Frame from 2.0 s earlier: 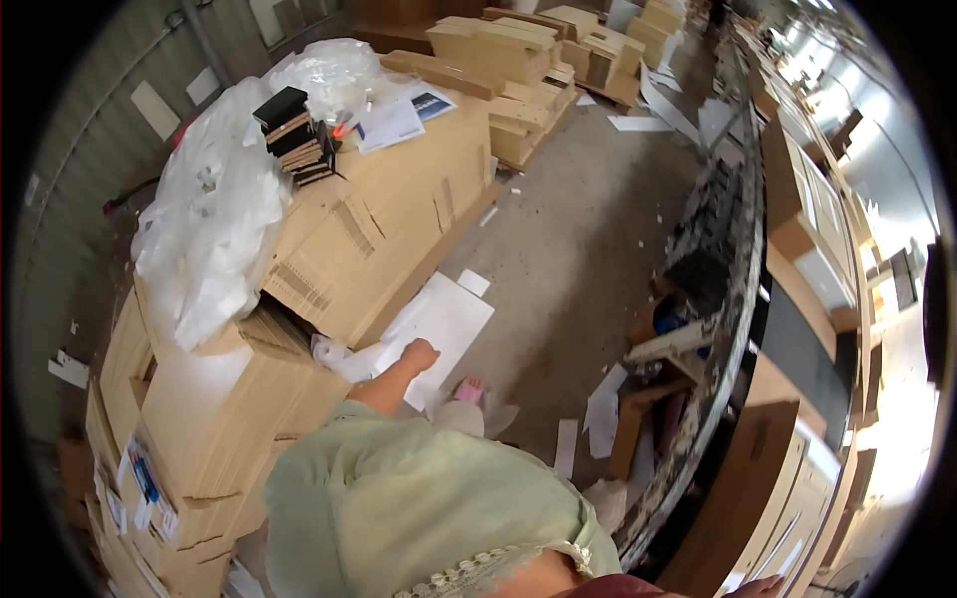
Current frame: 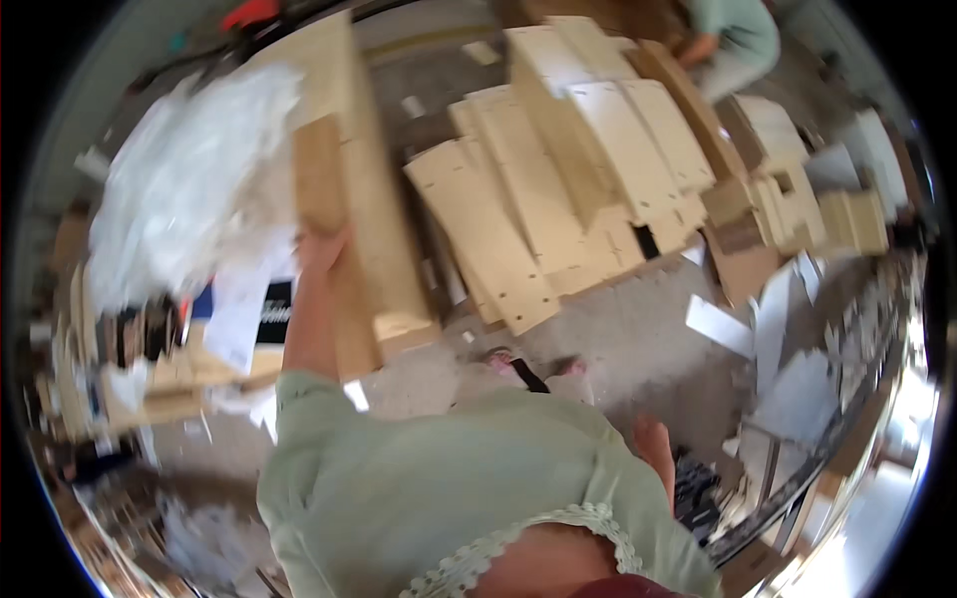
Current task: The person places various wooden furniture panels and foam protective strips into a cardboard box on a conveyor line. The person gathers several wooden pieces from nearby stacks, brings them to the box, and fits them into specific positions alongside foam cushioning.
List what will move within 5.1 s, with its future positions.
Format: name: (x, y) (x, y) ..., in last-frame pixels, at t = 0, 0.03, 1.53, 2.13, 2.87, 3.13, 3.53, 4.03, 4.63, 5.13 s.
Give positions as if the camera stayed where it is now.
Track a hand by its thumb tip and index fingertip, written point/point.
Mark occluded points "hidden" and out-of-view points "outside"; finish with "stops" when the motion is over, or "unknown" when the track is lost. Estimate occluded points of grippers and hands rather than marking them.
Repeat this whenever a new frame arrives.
long narrow brown cardboard box: (329, 239) (334, 233) (531, 411) (408, 545) (293, 523) (265, 523) (241, 559) (178, 575) outside outside
long narrow brown cardboard box: (691, 108) (691, 108) (688, 127) (324, 184) (219, 209) (235, 220) (149, 338) (91, 387) (102, 491) (100, 505)
left hand: (337, 220)/(299, 210) (347, 225)/(301, 213) (554, 454)/(511, 445) (465, 556)/(437, 558) (337, 549)/(330, 549) (302, 542)/(295, 539) (264, 560)/(259, 556) (196, 580)/(195, 577) outside outside
right hand: (627, 432)/(631, 426) (632, 424)/(637, 416) (718, 139)/(694, 139) (293, 165)/(285, 180) (184, 209)/(190, 218) (198, 233)/(202, 235) (102, 377)/(111, 353) (90, 426)/(91, 413) (99, 503)/(104, 506) (96, 510)/(97, 509)

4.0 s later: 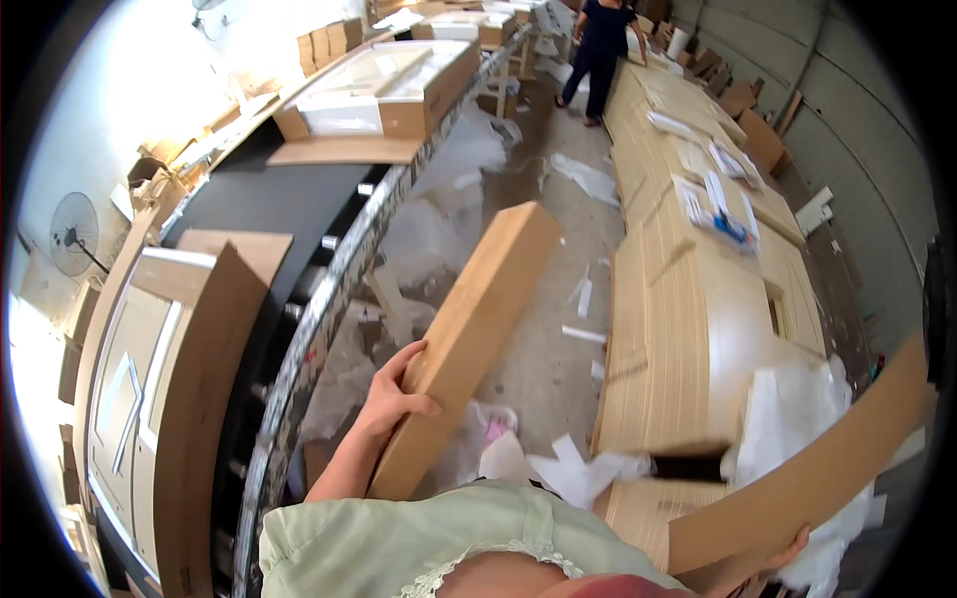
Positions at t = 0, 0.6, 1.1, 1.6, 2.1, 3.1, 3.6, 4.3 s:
long narrow brown cardboard box: (461, 341) (355, 104) (379, 62) stops
long narrow brown cardboard box: (808, 478) (629, 129) (570, 64) (513, 31) (448, 28) (420, 56) stops
small white foam block: hidden hidden hidden (447, 34) (437, 53) stops
left hand: (431, 411)/(424, 348) (357, 131)/(349, 126) (378, 63)/(354, 58) (382, 71)/(366, 60) (447, 66)/(452, 61) stops
right hand: (806, 523)/(805, 500) (644, 133)/(624, 129) (583, 61)/(576, 61) (529, 26)/(521, 31) (456, 19)/(447, 24) (418, 54)/(410, 50) stops

